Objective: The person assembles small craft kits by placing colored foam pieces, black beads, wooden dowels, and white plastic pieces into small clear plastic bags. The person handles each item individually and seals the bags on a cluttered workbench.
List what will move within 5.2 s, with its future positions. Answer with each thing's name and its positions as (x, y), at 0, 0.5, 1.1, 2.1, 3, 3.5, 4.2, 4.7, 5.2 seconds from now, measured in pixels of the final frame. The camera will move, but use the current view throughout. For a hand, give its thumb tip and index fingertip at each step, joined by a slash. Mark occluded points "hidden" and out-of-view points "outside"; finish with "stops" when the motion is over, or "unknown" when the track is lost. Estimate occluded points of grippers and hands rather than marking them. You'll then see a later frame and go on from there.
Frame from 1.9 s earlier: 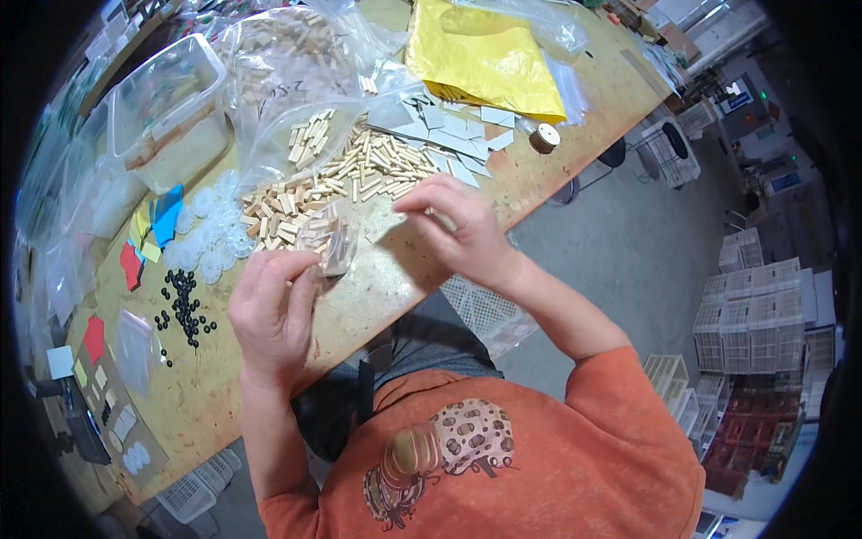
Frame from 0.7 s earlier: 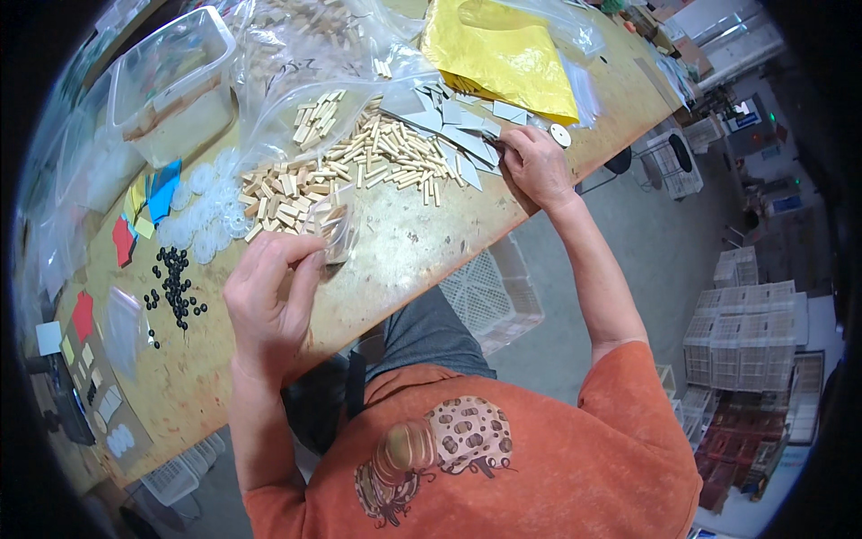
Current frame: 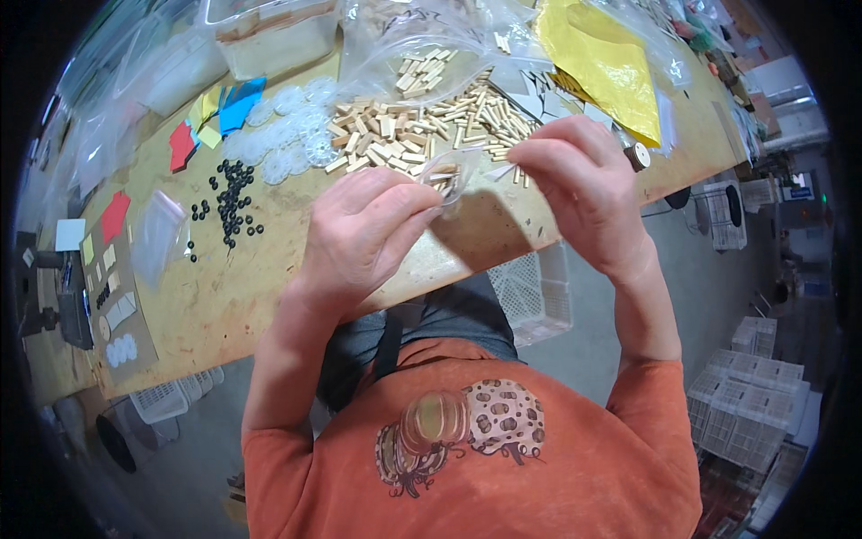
small clear zip bag of kit parts: (443, 181) (440, 180) (432, 187) (442, 187) (444, 197) (425, 214) (412, 216) (482, 225) (626, 67)
gray flat foam pieces: (501, 171) (471, 171) (433, 173) hidden hidden hidden hidden hidden hidden
round wooden disc: (641, 155) (641, 155) (641, 155) (638, 140) (437, 176) hidden hidden hidden hidden
left hand: (427, 209)/(431, 199) (430, 211)/(434, 201) (417, 194)/(418, 186) (408, 190)/(408, 185) (420, 196)/(420, 188) (416, 187)/(410, 179) (405, 178)/(398, 175) (397, 199)/(400, 164) (415, 203)/(425, 185)
right hand: (534, 164)/(526, 153) (497, 175)/(488, 163) (488, 169)/(463, 153) (638, 139)/(632, 136) (455, 173)/(452, 159) (451, 164)/(448, 150) (447, 193)/(433, 179) (486, 176)/(476, 164) (622, 72)/(617, 63)

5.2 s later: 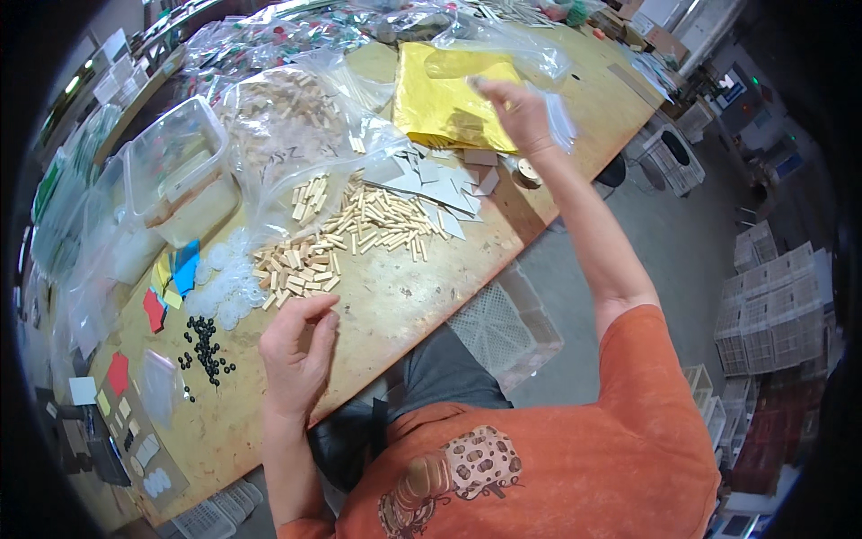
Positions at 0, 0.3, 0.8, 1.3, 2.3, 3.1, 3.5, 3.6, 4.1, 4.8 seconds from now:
small clear zip bag of kit parts: (488, 97) (461, 109) stops
small clear zip bag with red seal line: hidden hidden hidden (162, 368) (280, 404) (293, 381) (313, 403) (304, 394) (301, 438) (332, 467)
handful of black beads: hidden hidden hidden hidden hidden hidden hidden hidden (200, 378) (200, 358)
left hand: (333, 316)/(334, 300) (346, 322)/(347, 313) (349, 310)/(342, 304) (169, 371)/(165, 381) (276, 416)/(268, 414) (322, 406)/(306, 399) (292, 407)/(289, 409) (296, 413)/(291, 414) (317, 461)/(308, 457) (227, 331)/(203, 336)
right hand: (488, 102)/(481, 96) (477, 123)/(468, 120) (413, 174)/(417, 174) (306, 336)/(310, 336) (295, 393)/(304, 399) (301, 391)/(316, 398) (312, 407)/(332, 412) (313, 406)/(332, 414) (338, 450)/(311, 444) (367, 459)/(349, 457)

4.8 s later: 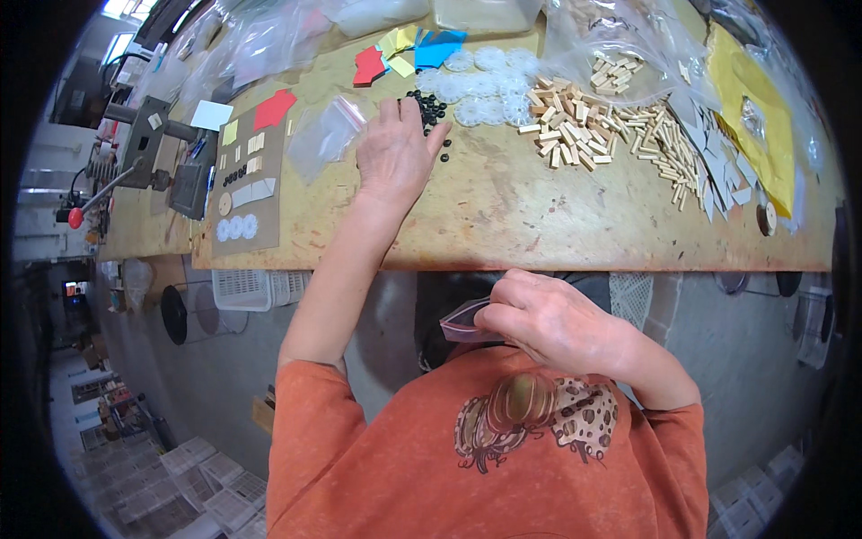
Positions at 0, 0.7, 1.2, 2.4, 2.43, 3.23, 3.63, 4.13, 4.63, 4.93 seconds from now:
small clear zip bag with red seal line: (467, 322) (486, 311) (488, 309) (496, 263) (496, 263) hidden hidden (526, 210) (479, 228) (475, 220)
handful of black beads: (410, 128) (410, 118) (399, 123) (441, 225) (441, 226) (438, 229) (437, 231) (401, 220) (439, 212) (472, 217)
left hand: (441, 127)/(409, 116) (414, 102)/(400, 102) (406, 96)/(423, 98) (382, 176)/(460, 132) (382, 177)/(460, 133) unknown
right hand: (509, 338)/(494, 324) (521, 325)/(506, 311) (516, 314)/(504, 301) (502, 281)/(447, 264) (502, 280)/(447, 262) (506, 271)/(453, 231) (508, 265)/(459, 219) (557, 247)/(553, 228) (480, 257)/(477, 231) (478, 255)/(475, 231)

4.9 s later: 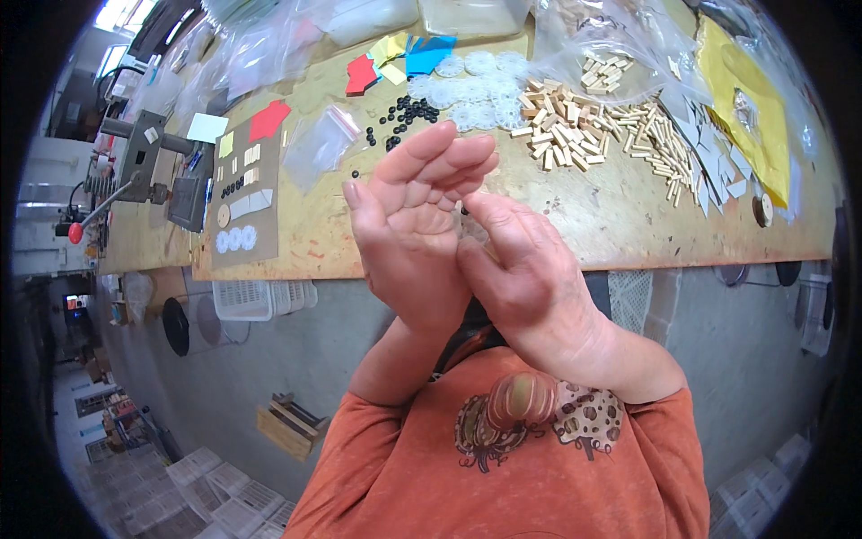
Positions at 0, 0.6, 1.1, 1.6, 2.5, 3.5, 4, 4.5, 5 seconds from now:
small clear zip bag with red seal line: (470, 226) (545, 262) (556, 238) (557, 249) (572, 252) (576, 241) (572, 239) (569, 241) (566, 246)
handful of black beads: (461, 226) (509, 240) (548, 251) (545, 267) hidden hidden hidden hidden hidden
white plastic gear: (465, 119) (469, 115) (572, 211) (552, 253) hidden hidden hidden hidden hidden
white plastic gear: hidden (505, 114) (505, 114) (494, 104) (564, 253) hidden hidden hidden hidden
few flat wooden blocks: hidden hidden hidden (511, 136) (508, 136) (573, 243) (571, 242) hidden hidden
left hand: (327, 190)/(420, 129) (471, 129)/(463, 100) (545, 210)/(549, 187) (502, 117)/(491, 83) (509, 142)/(504, 124) (517, 138)/(512, 123) (520, 138)/(516, 126) (519, 136)/(515, 121) (526, 139)/(522, 124)
right hand: (474, 260)/(470, 237) (571, 286)/(575, 277) (569, 260)/(575, 246) (580, 272)/(584, 260) (591, 280)/(595, 269) stops

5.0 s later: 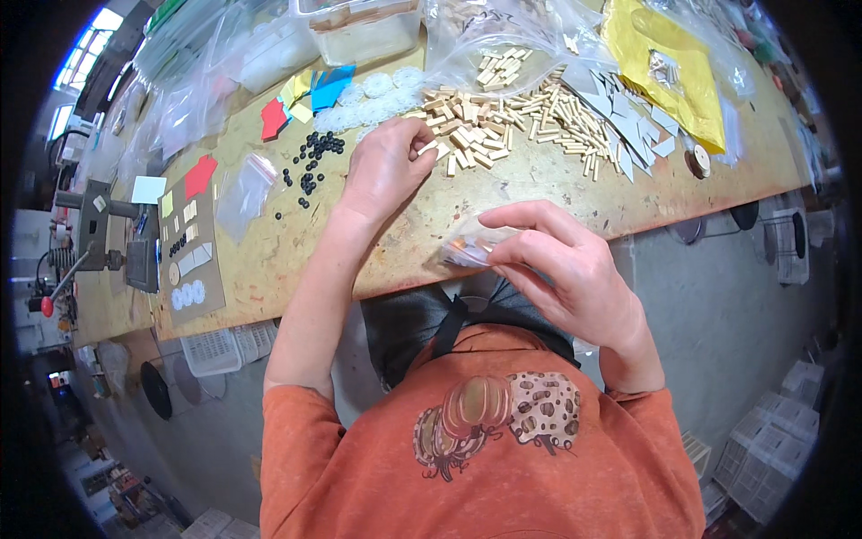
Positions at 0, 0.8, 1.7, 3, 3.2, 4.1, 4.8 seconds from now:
small clear zip bag with red seal line: (467, 247) (504, 276) (579, 259) (577, 251) (577, 251) (566, 255) (568, 253)
bunch of short wooden blocks: (427, 147) (500, 267) hidden hidden hidden hidden hidden
few wooden dowels: hidden hidden (558, 139) (560, 148) (558, 148) (566, 255) hidden
left hand: (430, 149)/(425, 136) (485, 268)/(503, 247) (560, 143)/(555, 131) (559, 155)/(547, 142) (553, 149)/(545, 137) (535, 136)/(530, 124) (543, 152)/(526, 147)
right hand: (499, 268)/(500, 256) (516, 295)/(519, 282) (594, 275)/(600, 268) (591, 271)/(595, 262) (592, 270)/(596, 261) (581, 274)/(585, 267) (582, 272)/(587, 264)

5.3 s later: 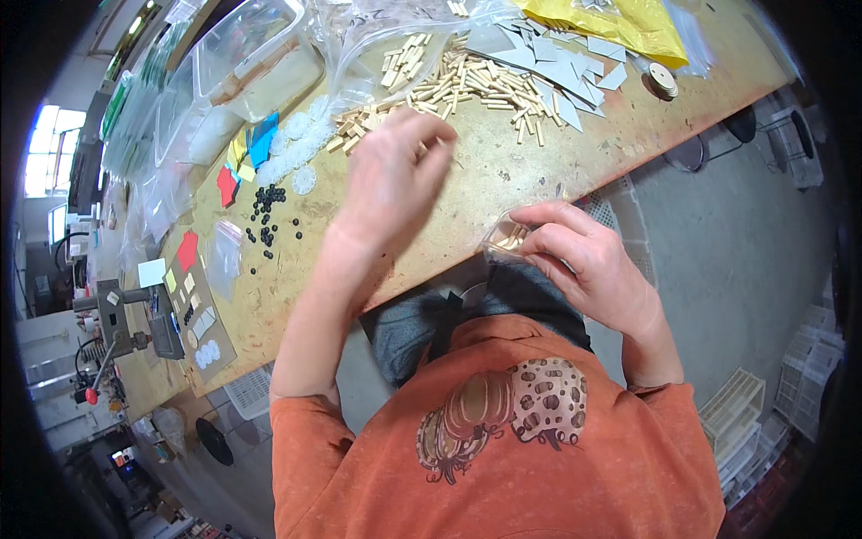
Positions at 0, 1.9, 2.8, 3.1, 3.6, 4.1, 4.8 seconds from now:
small clear zip bag with red seal line: (508, 237) hidden (493, 248) (507, 243) stops
few wooden dowels: hidden hidden hidden (436, 128) (456, 134) (461, 133) (466, 144)
left hand: (445, 147)/(445, 135) (456, 115)/(442, 112) (413, 135)/(415, 125) (415, 128)/(420, 116) (441, 130)/(444, 116) (445, 134)/(445, 119) (452, 142)/(449, 132)

